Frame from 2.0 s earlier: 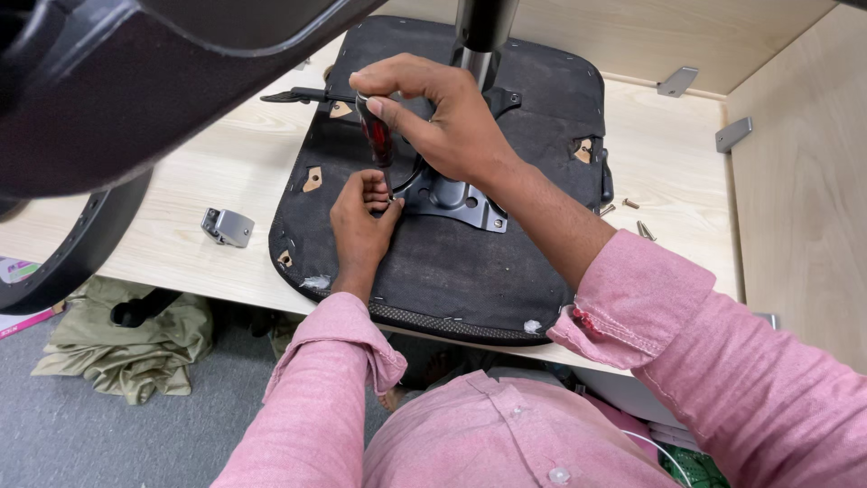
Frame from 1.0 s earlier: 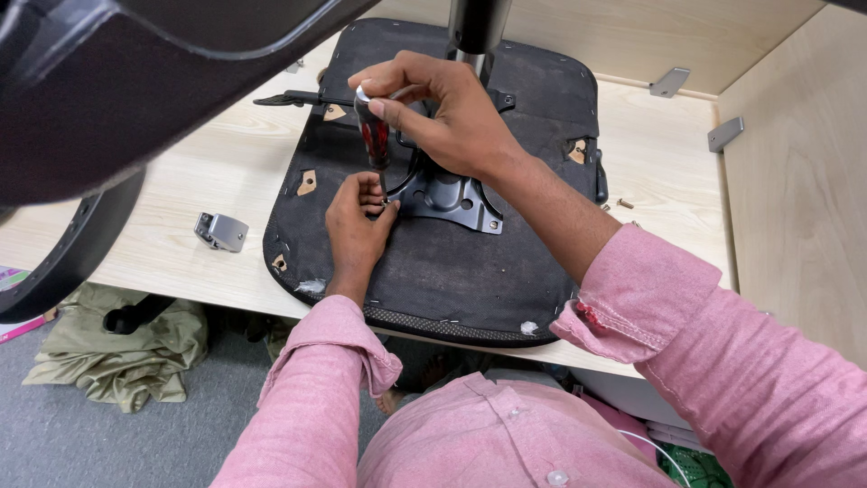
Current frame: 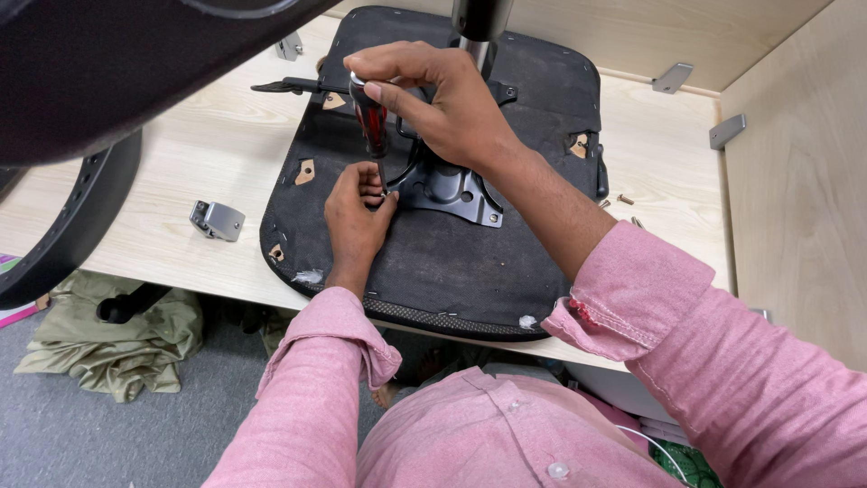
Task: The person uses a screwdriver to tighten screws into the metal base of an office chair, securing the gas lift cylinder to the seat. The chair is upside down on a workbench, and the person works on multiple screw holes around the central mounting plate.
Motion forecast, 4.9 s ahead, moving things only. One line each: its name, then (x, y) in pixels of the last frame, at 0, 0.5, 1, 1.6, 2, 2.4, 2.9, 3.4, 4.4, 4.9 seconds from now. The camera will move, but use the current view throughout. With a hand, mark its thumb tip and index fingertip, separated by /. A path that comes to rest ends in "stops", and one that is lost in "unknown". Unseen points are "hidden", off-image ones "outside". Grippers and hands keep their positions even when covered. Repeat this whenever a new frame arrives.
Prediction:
right hand: (372, 91)/(359, 67) (371, 92)/(362, 75) (373, 90)/(362, 74) (370, 106)/(371, 82) (364, 111)/(359, 92) (368, 102)/(365, 87) (367, 104)/(381, 92) (373, 93)/(385, 88) (371, 95)/(375, 79) (367, 106)/(361, 84)

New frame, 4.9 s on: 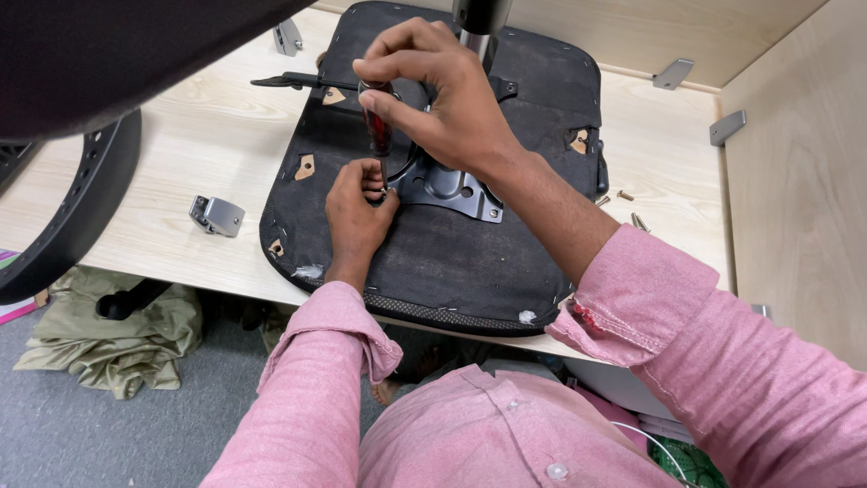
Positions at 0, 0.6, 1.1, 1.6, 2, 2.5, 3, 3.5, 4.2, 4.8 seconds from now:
right hand: (368, 101)/(362, 78) (370, 101)/(357, 80) (375, 98)/(376, 84) (375, 101)/(384, 93) (390, 106)/(379, 82) (383, 101)/(362, 79) (377, 108)/(362, 90) (379, 116)/(361, 93) (380, 108)/(379, 86) (396, 107)/(368, 83)

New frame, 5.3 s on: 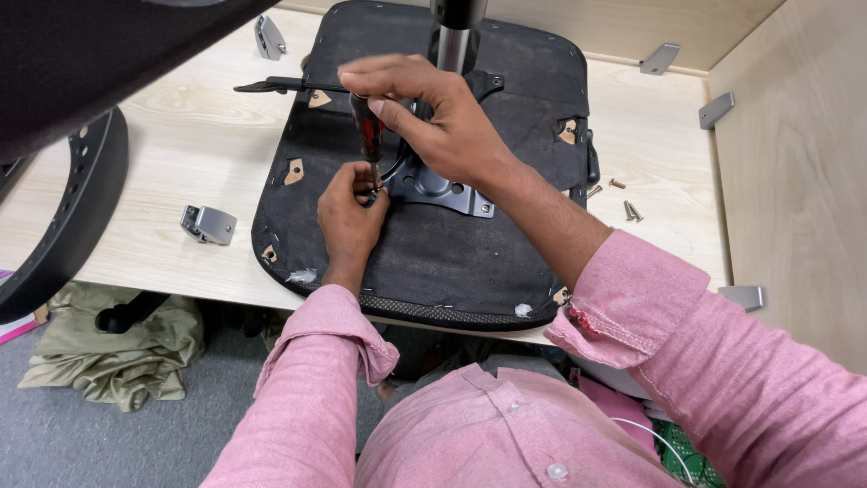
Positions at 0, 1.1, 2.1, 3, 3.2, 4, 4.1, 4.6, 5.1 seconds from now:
right hand: (375, 104)/(348, 86) (362, 116)/(341, 84) (361, 109)/(341, 78) (352, 123)/(336, 94) (346, 118)/(321, 89) (373, 114)/(352, 92) (372, 116)/(358, 100) (378, 112)/(364, 95) (385, 109)/(369, 84)

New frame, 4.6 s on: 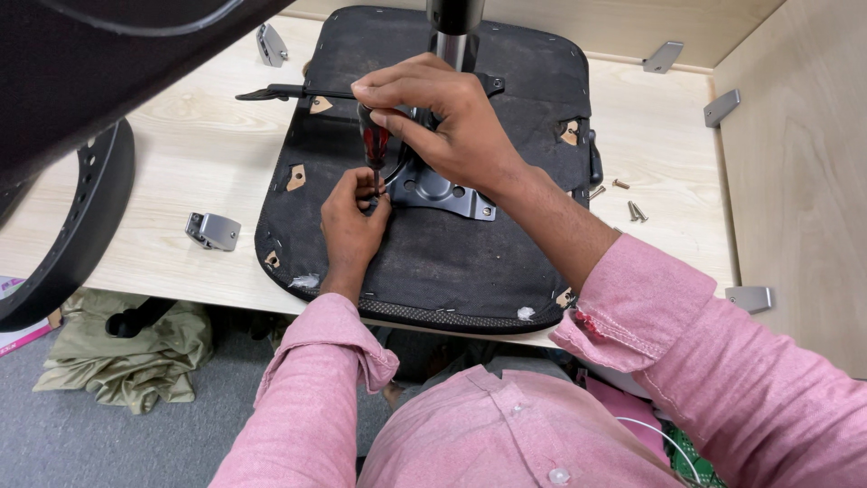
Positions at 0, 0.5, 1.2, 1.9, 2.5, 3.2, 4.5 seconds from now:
right hand: (374, 115)/(360, 99) (382, 112)/(365, 88) (371, 122)/(369, 110) (364, 127)/(360, 112) (379, 113)/(359, 91) (374, 104)/(369, 83) (362, 119)/(360, 101)

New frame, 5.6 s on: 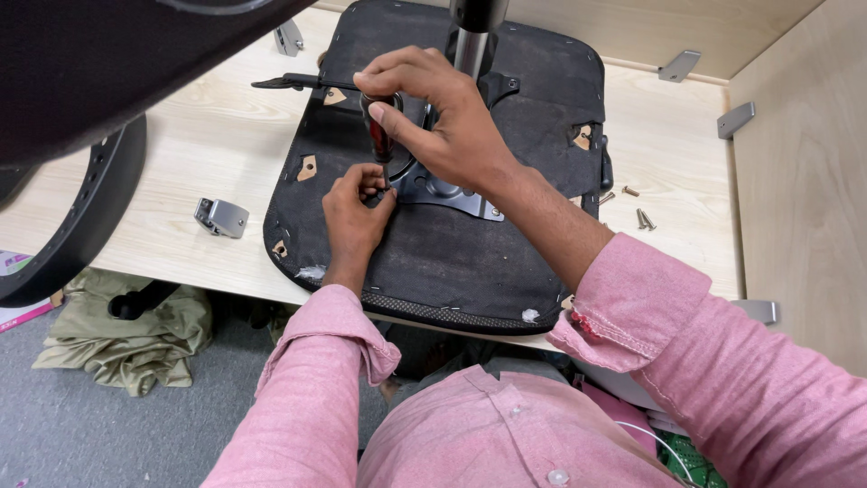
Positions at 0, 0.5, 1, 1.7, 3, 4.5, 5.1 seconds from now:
right hand: (376, 113)/(366, 91) (382, 113)/(368, 88) (370, 109)/(355, 83) (390, 104)/(374, 74) (375, 107)/(367, 83) (385, 130)/(380, 97) (379, 123)/(353, 61)

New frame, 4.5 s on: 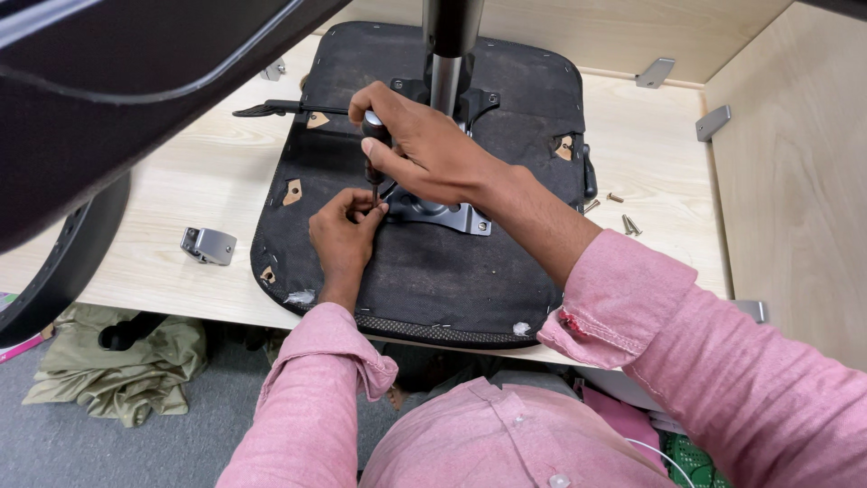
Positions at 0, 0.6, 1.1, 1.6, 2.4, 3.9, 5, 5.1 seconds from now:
right hand: (371, 151)/(365, 120) (365, 144)/(336, 87) (336, 172)/(326, 110) (369, 141)/(349, 87) (360, 130)/(330, 107) (353, 143)/(335, 124) (369, 151)/(353, 116) (365, 155)/(348, 121)

